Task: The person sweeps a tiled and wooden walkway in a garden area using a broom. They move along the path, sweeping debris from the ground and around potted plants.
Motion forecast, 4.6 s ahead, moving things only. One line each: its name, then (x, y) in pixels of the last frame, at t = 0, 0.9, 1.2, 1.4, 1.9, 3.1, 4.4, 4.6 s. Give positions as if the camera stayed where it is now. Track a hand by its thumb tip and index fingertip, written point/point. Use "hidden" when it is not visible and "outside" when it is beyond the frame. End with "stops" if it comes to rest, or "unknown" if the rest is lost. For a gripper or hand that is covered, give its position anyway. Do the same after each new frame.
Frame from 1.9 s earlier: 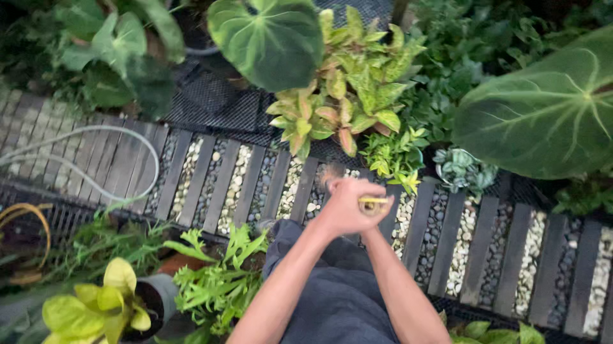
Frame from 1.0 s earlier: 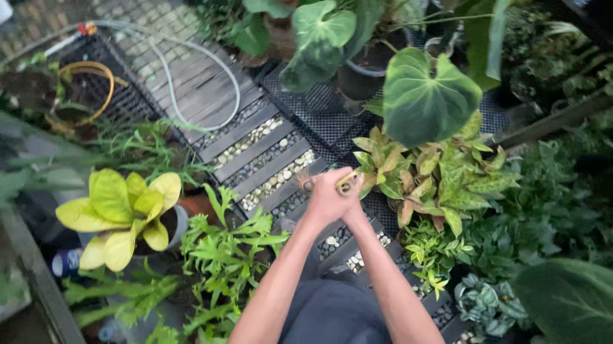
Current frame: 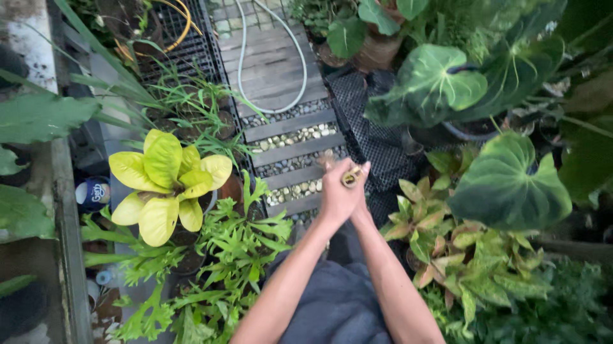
bamboo-handled stick broom: (340, 172) (352, 96) (366, 89) (331, 84) (326, 64) outside outside outside
left hand: (368, 165)/(353, 177) (394, 81)/(384, 86) (402, 71)/(394, 72) (385, 68)/(373, 71) (368, 36)/(362, 39) outside outside outside
right hand: (332, 167)/(327, 163) (346, 113)/(345, 115) (356, 104)/(357, 106) (330, 102)/(333, 104) (349, 56)/(349, 62) outside outside outside

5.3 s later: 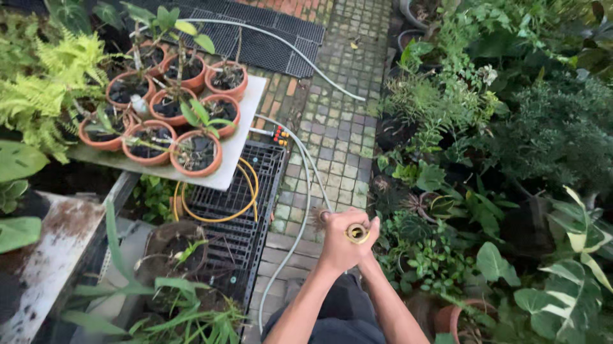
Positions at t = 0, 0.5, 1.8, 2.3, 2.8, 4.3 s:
bamboo-handled stick broom: (343, 226) (347, 143) outside outside outside outside
left hand: (377, 221)/(363, 231) (387, 149)/(373, 152) outside outside outside outside
right hand: (340, 221)/(342, 220) (338, 155)/(340, 151) (361, 19)/(364, 18) outside outside outside

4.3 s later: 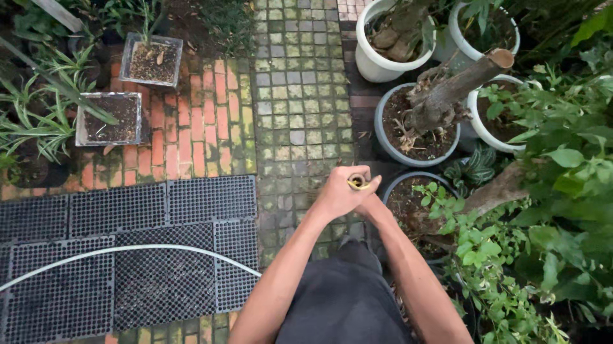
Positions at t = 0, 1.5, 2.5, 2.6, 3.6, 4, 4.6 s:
bamboo-handled stick broom: (356, 183) (363, 189) (346, 185) (342, 187) (338, 186) (359, 185) (355, 184)
left hand: (379, 181)/(362, 186) (385, 190)/(369, 193) (374, 186)/(357, 190) (369, 193)/(357, 192) (353, 209)/(341, 204) (364, 216)/(356, 212) (374, 190)/(363, 187)
right hand: (341, 196)/(341, 187) (354, 199)/(355, 190) (336, 190)/(337, 183) (335, 190)/(336, 182) (329, 193)/(332, 186) (349, 194)/(353, 184) (349, 185)/(353, 182)

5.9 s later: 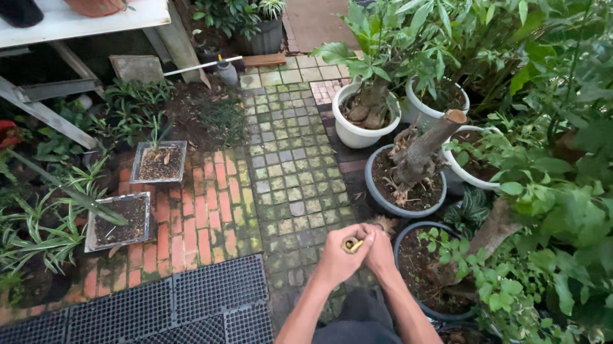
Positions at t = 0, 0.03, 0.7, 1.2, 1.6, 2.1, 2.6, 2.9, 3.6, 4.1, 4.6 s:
bamboo-handled stick broom: (362, 238) (361, 237) (295, 186) (348, 118) (315, 83) (272, 47) (295, 28) outside outside outside outside
left hand: (372, 236)/(363, 245) (372, 238)/(362, 246) (336, 188)/(327, 191) (355, 113)/(348, 114) (341, 85)/(334, 84) (280, 31)/(274, 35) outside outside outside outside outside
right hand: (356, 238)/(356, 232) (354, 237)/(353, 230) (295, 197)/(297, 192) (344, 136)/(344, 131) (311, 100)/(311, 95) (271, 71)/(273, 68) (289, 30)/(287, 27) outside outside outside outside

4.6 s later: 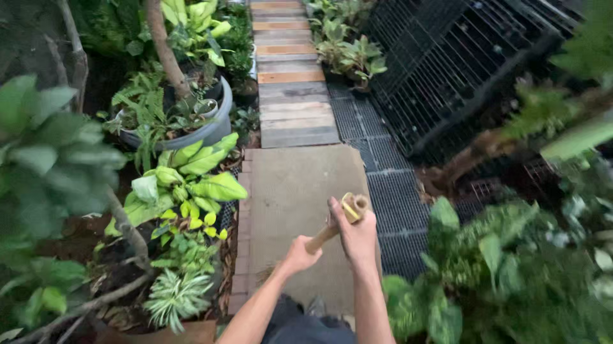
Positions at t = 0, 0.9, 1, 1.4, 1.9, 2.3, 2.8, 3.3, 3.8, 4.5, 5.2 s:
bamboo-handled stick broom: (321, 238) (310, 55) (312, 45) (307, 7) outside outside outside outside outside outside outside
left hand: (319, 251)/(316, 251) (317, 83)/(313, 82) (317, 73)/(315, 72) (311, 36)/(308, 36) (291, 19)/(287, 14) outside outside outside outside outside outside
right hand: (332, 205)/(336, 213) outside/(330, 3) outside outside outside outside outside outside outside outside outside

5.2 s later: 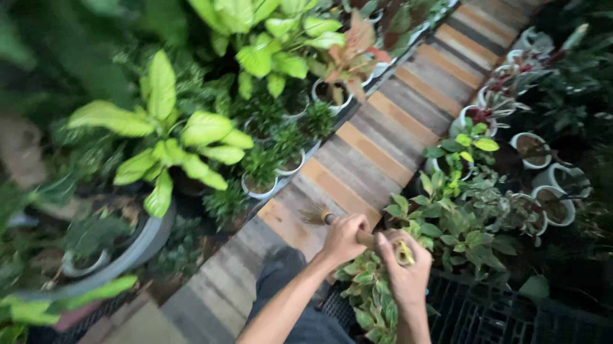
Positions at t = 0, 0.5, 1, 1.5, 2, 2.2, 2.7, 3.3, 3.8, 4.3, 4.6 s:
bamboo-handled stick broom: (356, 234) (387, 124) (442, 58) (497, 4) outside outside outside outside outside outside outside
left hand: (367, 237)/(364, 230) (395, 129)/(392, 130) (457, 66)/(444, 71) (494, 19)/(501, 13) outside outside outside outside outside outside outside
right hand: (380, 239)/(382, 249) (401, 110)/(406, 123) (460, 52)/(462, 64) outside outside outside outside outside outside outside outside

